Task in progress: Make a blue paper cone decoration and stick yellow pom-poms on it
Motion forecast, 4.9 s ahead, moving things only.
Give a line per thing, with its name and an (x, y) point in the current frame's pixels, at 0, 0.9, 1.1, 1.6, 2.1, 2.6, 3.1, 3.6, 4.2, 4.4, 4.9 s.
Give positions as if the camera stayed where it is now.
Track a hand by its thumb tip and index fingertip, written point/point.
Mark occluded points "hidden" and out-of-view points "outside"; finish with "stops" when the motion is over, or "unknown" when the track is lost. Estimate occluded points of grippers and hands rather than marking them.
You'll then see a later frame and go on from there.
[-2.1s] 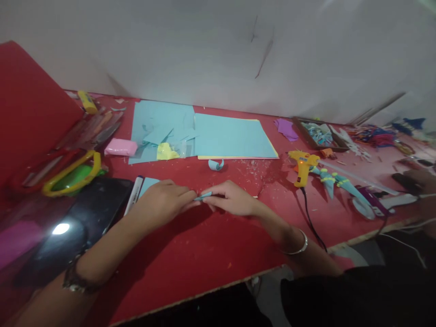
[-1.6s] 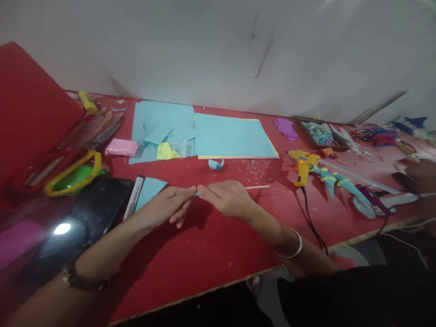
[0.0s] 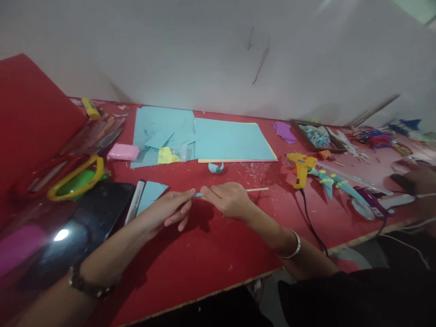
thin wooden stick: (233, 192) (230, 189) (232, 188) (238, 170) (217, 145) (217, 155) stops
bunch of curled blue paper pieces: (199, 194) (203, 191) (199, 190) (196, 185) (197, 188) (198, 188) (199, 187) (200, 195) (199, 196) (198, 194) (195, 190)
bunch of curled blue paper pieces: (215, 168) (215, 168) (215, 168) (215, 168) (215, 168) (216, 180) stops
left hand: (198, 189)/(182, 214) (197, 192)/(192, 205) (191, 189)/(192, 193) (182, 182)/(185, 187) (188, 190)/(190, 186) (192, 192)/(194, 180) (196, 193)/(197, 181) (200, 195)/(207, 185) (198, 194)/(204, 182) (196, 189)/(205, 182) (182, 177)/(200, 180)
right hand: (207, 193)/(203, 192) (203, 195)/(199, 183) (205, 195)/(199, 178) (220, 168)/(215, 159) (213, 145)/(205, 141) (201, 181)/(203, 183) (201, 183)/(201, 188) (209, 187)/(208, 193) (208, 191)/(208, 196) stops

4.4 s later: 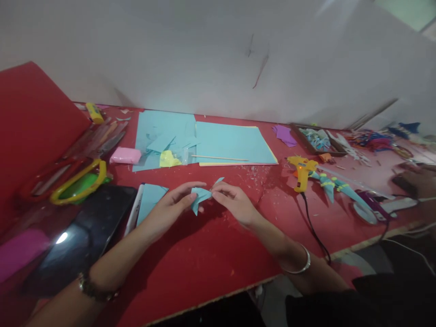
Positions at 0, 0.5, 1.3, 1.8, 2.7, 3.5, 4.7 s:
bunch of curled blue paper pieces: (200, 197) (197, 194) (199, 199) (202, 199) (200, 197) (208, 183) (186, 185)
bunch of curled blue paper pieces: (218, 183) (218, 183) (218, 183) (218, 183) (218, 183) hidden (206, 190)
left hand: (198, 193)/(206, 186) (184, 180)/(201, 183) (195, 190)/(197, 189) (198, 193)/(196, 190) (194, 189)/(188, 195) (205, 202)/(205, 204) (172, 188)/(166, 199)
right hand: (212, 193)/(211, 199) (212, 195)/(210, 200) (211, 196)/(210, 203) (212, 194)/(210, 201) (213, 193)/(212, 199) (219, 190)/(218, 192) (212, 196)/(210, 188)

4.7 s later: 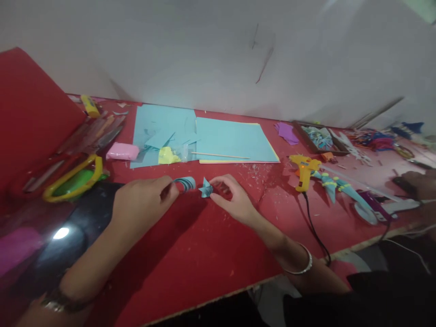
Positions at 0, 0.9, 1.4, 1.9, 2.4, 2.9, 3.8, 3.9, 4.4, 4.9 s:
bunch of curled blue paper pieces: (206, 189) (205, 191) (203, 192) (209, 188) (207, 190) (210, 191) (211, 192) (212, 192) (208, 194) (212, 205)
left hand: (171, 187)/(164, 197) (190, 194)/(183, 196) (199, 202)/(193, 199) (196, 199)/(200, 201) (199, 201)/(202, 207) (200, 203)/(205, 204) (202, 203)/(206, 207) (202, 204)/(206, 207) (199, 205)/(202, 207) (198, 207)/(205, 210)
right hand: (212, 195)/(210, 186) (215, 198)/(206, 197) (213, 200)/(201, 196) (215, 198)/(214, 176) (215, 196)/(211, 183) (217, 191)/(213, 183) (218, 189)/(215, 183) (217, 191)/(214, 184) (217, 193)/(213, 188) (217, 193)/(212, 189)

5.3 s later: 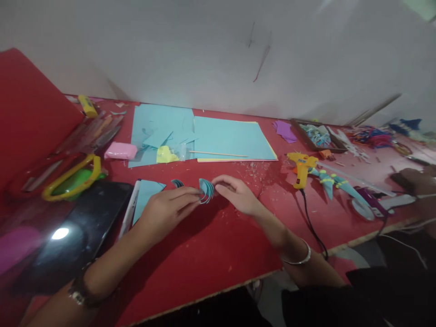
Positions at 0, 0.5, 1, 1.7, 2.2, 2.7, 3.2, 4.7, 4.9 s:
left hand: (196, 200)/(201, 201) (198, 203)/(203, 205) (198, 203)/(200, 205) (198, 198)/(193, 201) (199, 204)/(195, 209) (206, 217)/(197, 218) (200, 205)/(192, 207) (170, 187)/(180, 174) (172, 191)/(182, 178)
right hand: (215, 187)/(211, 187) (213, 189)/(210, 188) (218, 185)/(217, 187) (218, 184)/(218, 186) (219, 185)/(217, 187) (217, 186)/(217, 189) (216, 182)/(218, 186) (209, 176)/(208, 179) (209, 177)/(208, 181)

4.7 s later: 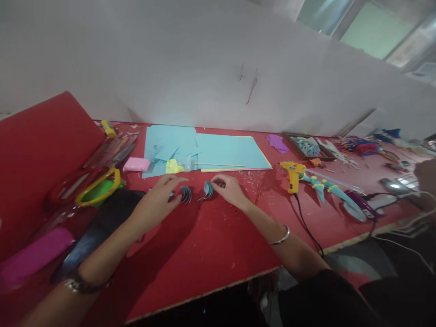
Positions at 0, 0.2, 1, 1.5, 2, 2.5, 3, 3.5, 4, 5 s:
bunch of curled blue paper pieces: (185, 193) (190, 193) (190, 197) (187, 198) (187, 197) (187, 197) (188, 197) (193, 198) (194, 201) (181, 191)
bunch of curled blue paper pieces: (208, 190) (207, 190) (206, 194) (207, 197) (204, 204) (205, 202) (205, 201) (202, 201) (202, 202) (208, 198)
left hand: (179, 193)/(187, 182) (180, 197)/(189, 186) (185, 200)/(193, 197) (176, 202)/(186, 195) (183, 200)/(182, 195) (183, 203)/(180, 199) (183, 203)/(180, 202) (186, 205)/(186, 207) (186, 205)/(187, 209) (164, 201)/(169, 205)
right hand: (212, 184)/(211, 186) (212, 185)/(211, 187) (211, 188)/(209, 189) (210, 190)/(210, 192) (208, 196)/(210, 199) (208, 196)/(210, 199) (207, 196)/(210, 199) (206, 196)/(207, 199) (206, 196)/(205, 199) (285, 193)/(297, 202)

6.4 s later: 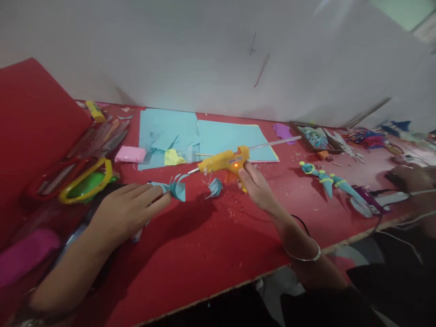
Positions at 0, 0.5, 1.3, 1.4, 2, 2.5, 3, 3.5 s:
yellow hot glue gun: (228, 163) (226, 176) stops
right hand: (238, 171)/(236, 174) (223, 199)/(229, 178) (227, 196)/(229, 182) (227, 196)/(229, 182) (228, 195)/(229, 183) (230, 194)/(232, 184) stops

